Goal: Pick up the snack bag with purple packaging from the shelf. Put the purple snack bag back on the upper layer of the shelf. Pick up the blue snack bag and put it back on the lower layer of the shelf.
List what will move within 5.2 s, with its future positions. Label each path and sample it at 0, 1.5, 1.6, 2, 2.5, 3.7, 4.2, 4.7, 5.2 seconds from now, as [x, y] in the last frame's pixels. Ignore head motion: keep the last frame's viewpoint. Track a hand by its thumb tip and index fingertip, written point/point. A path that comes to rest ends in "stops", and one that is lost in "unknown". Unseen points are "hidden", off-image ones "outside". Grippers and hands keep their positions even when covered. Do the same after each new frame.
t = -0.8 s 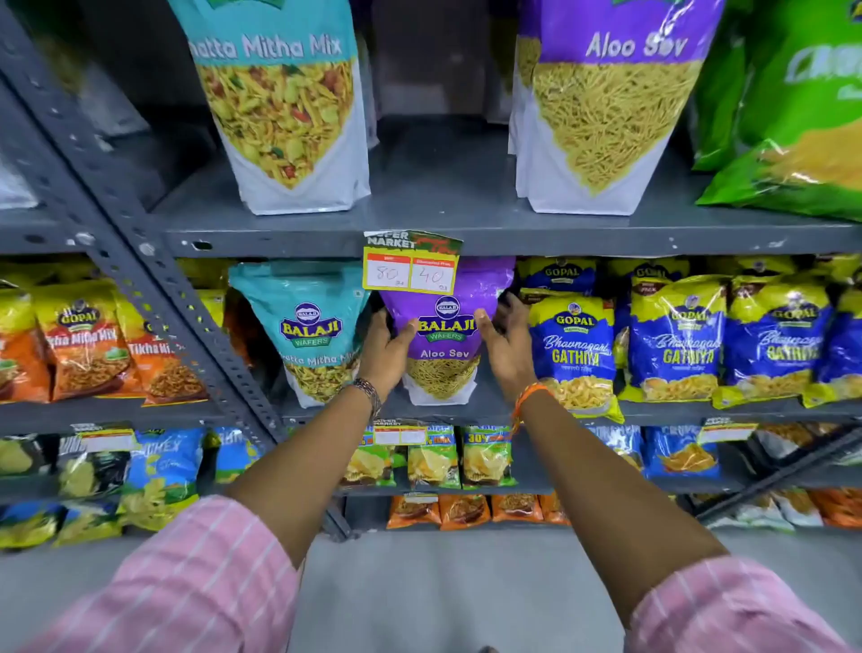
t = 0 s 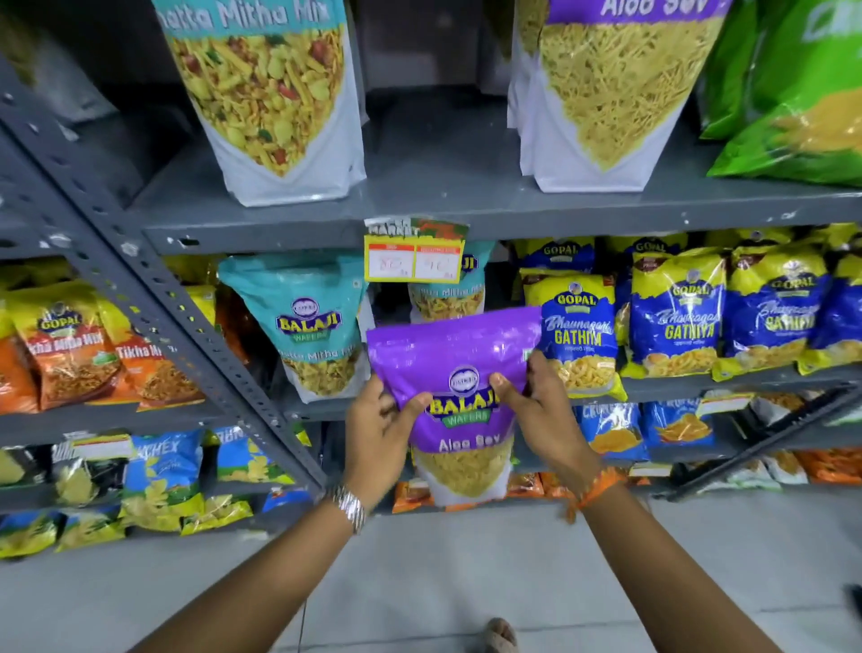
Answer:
purple Balaji Aloo Sev bag: [458, 408] [451, 18] stops
teal Balaji Khatta Mitha Mix bag: [263, 65] [263, 65] [263, 65] [263, 65] [264, 36] [379, 378] [444, 350] [446, 327] [449, 325]
left hand: [425, 395]/[413, 370] outside outside [222, 49]/[152, 16] [216, 100]/[182, 68] [345, 454]/[319, 397] [438, 399]/[411, 373] [432, 362]/[406, 327] [428, 360]/[404, 326]
right hand: [495, 374]/[499, 358] outside outside [273, 136]/[315, 52] [285, 146]/[314, 69] [398, 462]/[423, 402] [463, 416]/[479, 379] [471, 371]/[489, 341] [466, 362]/[484, 342]

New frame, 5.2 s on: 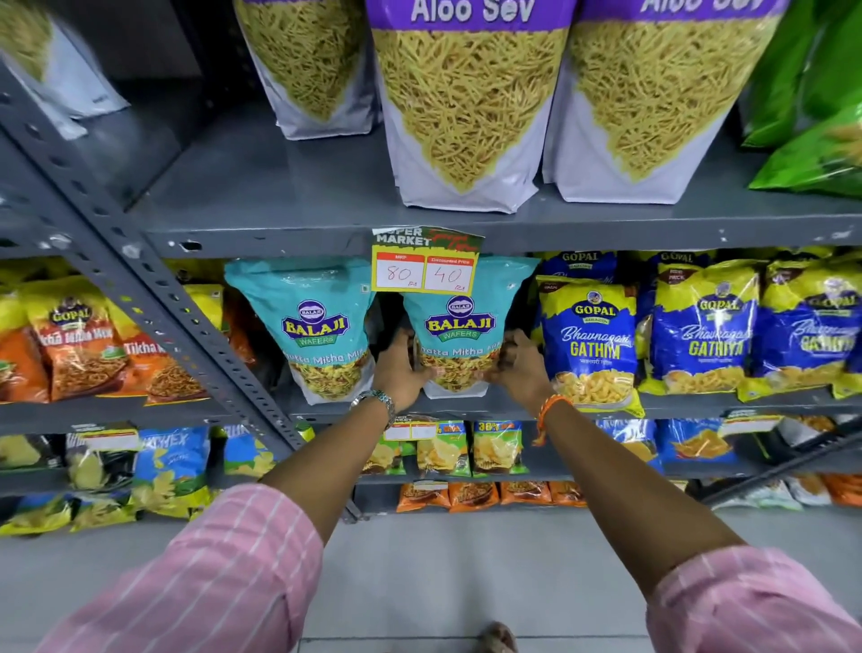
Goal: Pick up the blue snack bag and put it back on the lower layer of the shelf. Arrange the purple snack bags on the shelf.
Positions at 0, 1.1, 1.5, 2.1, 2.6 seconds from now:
purple Balaji Aloo Sev bag: [466, 61] outside outside [246, 6] [250, 5]
left hand: [437, 370]/[414, 332] [423, 89]/[364, 27] [414, 122]/[387, 59] [213, 102]/[190, 58] [235, 117]/[195, 63]
right hand: [477, 373]/[496, 352] [469, 117]/[529, 52] [469, 107]/[519, 45] [304, 135]/[326, 69] [289, 129]/[328, 67]

